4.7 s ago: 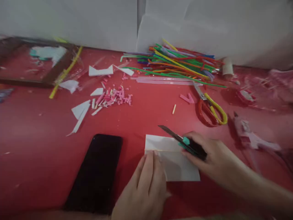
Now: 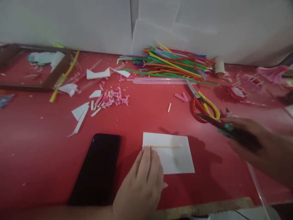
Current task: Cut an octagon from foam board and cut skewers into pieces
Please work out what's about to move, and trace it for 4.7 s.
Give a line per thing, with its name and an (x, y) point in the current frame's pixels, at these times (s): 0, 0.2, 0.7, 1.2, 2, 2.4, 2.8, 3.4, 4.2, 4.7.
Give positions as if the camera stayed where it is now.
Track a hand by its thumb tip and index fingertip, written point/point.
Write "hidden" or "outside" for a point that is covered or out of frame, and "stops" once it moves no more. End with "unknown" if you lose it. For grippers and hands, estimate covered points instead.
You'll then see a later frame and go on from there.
white foam board rectangle: (168, 153) (168, 153) (165, 154) (164, 137) (170, 135) stops
black and teal utility knife: (231, 131) (221, 144) (195, 171) (201, 163) (200, 162) (198, 168) (198, 170) (198, 171) (198, 169) (204, 158)
long wooden skewer piece: (162, 147) (164, 148) (165, 155) (174, 151) (172, 148) (170, 149) stops
left hand: (166, 178)/(159, 156) (165, 177)/(161, 150) (140, 174)/(157, 142) (150, 163)/(147, 135) (179, 214)/(168, 166) outside/(167, 165) (180, 210)/(166, 165) (176, 208)/(163, 159) (176, 205)/(163, 160) (177, 205)/(163, 160)
right hand: (226, 136)/(222, 125) (208, 138)/(201, 133) (185, 161)/(180, 156) (196, 154)/(190, 156) (195, 155)/(184, 152) (195, 160)/(184, 158) (197, 161)/(184, 159) (202, 162)/(185, 160) (202, 162)/(184, 158) (194, 154)/(190, 151)

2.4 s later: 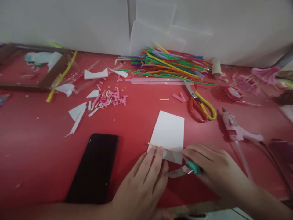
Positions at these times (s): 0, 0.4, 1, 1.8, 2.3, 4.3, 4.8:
black and teal utility knife: (195, 167) (195, 170) (195, 170) (195, 169) (202, 157) (211, 161) (225, 168)
left hand: outside/(164, 165) (178, 210)/(163, 165) (174, 208)/(161, 159) (174, 205)/(161, 160) (175, 205)/(161, 160) (178, 205)/(163, 160) (175, 201)/(161, 160)
right hand: (193, 159)/(182, 158) (195, 161)/(181, 159) (200, 161)/(182, 160) (199, 161)/(182, 158) (191, 154)/(187, 151) (237, 171)/(202, 164) (214, 166)/(205, 160)

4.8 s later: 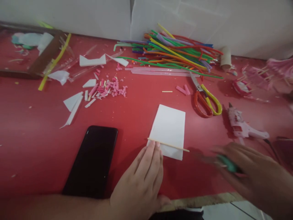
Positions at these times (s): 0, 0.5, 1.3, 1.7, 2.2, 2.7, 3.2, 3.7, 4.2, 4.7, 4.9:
white foam board rectangle: (168, 131) (164, 135) (162, 140) (161, 141) (160, 139) (159, 140) (162, 145) (163, 147) (163, 144) (165, 150) (166, 151)
black and teal utility knife: (228, 164) (199, 160) (203, 131) (207, 126) (208, 122) (209, 122) (209, 121) (209, 121) (200, 122) (200, 125) (199, 126)
long wooden skewer piece: (168, 145) (170, 141) (175, 115) (185, 104) (185, 107) (189, 107) (189, 106) (190, 107) (188, 105) stops
left hand: (174, 195)/(162, 154) (169, 193)/(160, 165) (164, 181)/(164, 162) (171, 198)/(181, 172) (160, 206)/(175, 166) (165, 178)/(158, 153) (144, 161)/(153, 130) (139, 156)/(154, 136) (144, 160)/(154, 136) (146, 175)/(156, 137) (148, 185)/(152, 129)
right hand: (216, 162)/(206, 156) (197, 152)/(188, 152) (196, 129)/(194, 127) (196, 119)/(195, 118) (201, 118)/(197, 116) (201, 118)/(200, 117) (201, 118)/(199, 116) (199, 118)/(199, 116) (185, 120)/(192, 114) (189, 121)/(190, 119) (195, 111)/(193, 111)

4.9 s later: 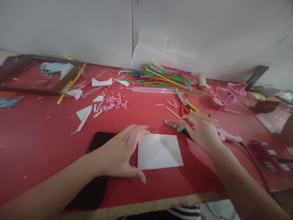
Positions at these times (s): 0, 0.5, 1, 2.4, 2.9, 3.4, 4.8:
white foam board rectangle: (159, 152) (158, 153) (158, 153) (156, 157) (155, 157) hidden (156, 157)
short wooden skewer piece: (159, 105) (159, 105) (158, 107) (156, 146) (157, 145) (156, 142) (158, 143)
left hand: (145, 183)/(148, 134) (146, 176)/(144, 149) (143, 163)/(145, 142) (152, 165)/(157, 160) (151, 163)/(157, 155) unknown
right hand: (182, 120)/(181, 121) (180, 115)/(179, 118) (162, 105)/(158, 107) (165, 147)/(166, 151) (164, 147)/(164, 150) stops

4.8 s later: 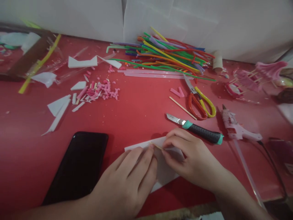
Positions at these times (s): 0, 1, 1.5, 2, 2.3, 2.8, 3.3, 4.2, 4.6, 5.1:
short wooden skewer piece: (158, 147) (157, 144) (152, 144) stops
left hand: (149, 174)/(157, 161) (135, 184)/(141, 158) (147, 176)/(148, 157) (148, 177)/(147, 152) (150, 176)/(148, 150) (147, 177)/(147, 150) (149, 175)/(147, 151) (148, 175)/(147, 151) stops
right hand: (167, 149)/(166, 153) (168, 146)/(164, 149) (163, 147)/(159, 151) (163, 147)/(159, 152) (163, 147)/(158, 151) (164, 146)/(162, 149) (163, 146)/(160, 150) (163, 146)/(160, 150) (173, 138)/(170, 142) (188, 131)/(182, 124)

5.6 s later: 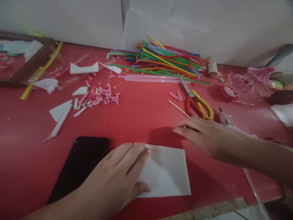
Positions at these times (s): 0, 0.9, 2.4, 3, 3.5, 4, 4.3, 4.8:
white foam board rectangle: (161, 170) (161, 170) (154, 169) stops
black and teal utility knife: (191, 128) (166, 112) (192, 133) (191, 136) stops
short wooden skewer piece: (152, 149) (153, 148) (145, 149) (150, 150) (153, 150) stops
left hand: (147, 177)/(148, 152) (148, 178)/(147, 153) (147, 180)/(141, 148) (152, 182)/(146, 145) (150, 182)/(148, 161) (150, 176)/(150, 157) stops
right hand: (194, 135)/(175, 135) (167, 126)/(164, 136) (178, 131)/(172, 118) (157, 151)/(155, 153) (162, 151)/(160, 159) stops

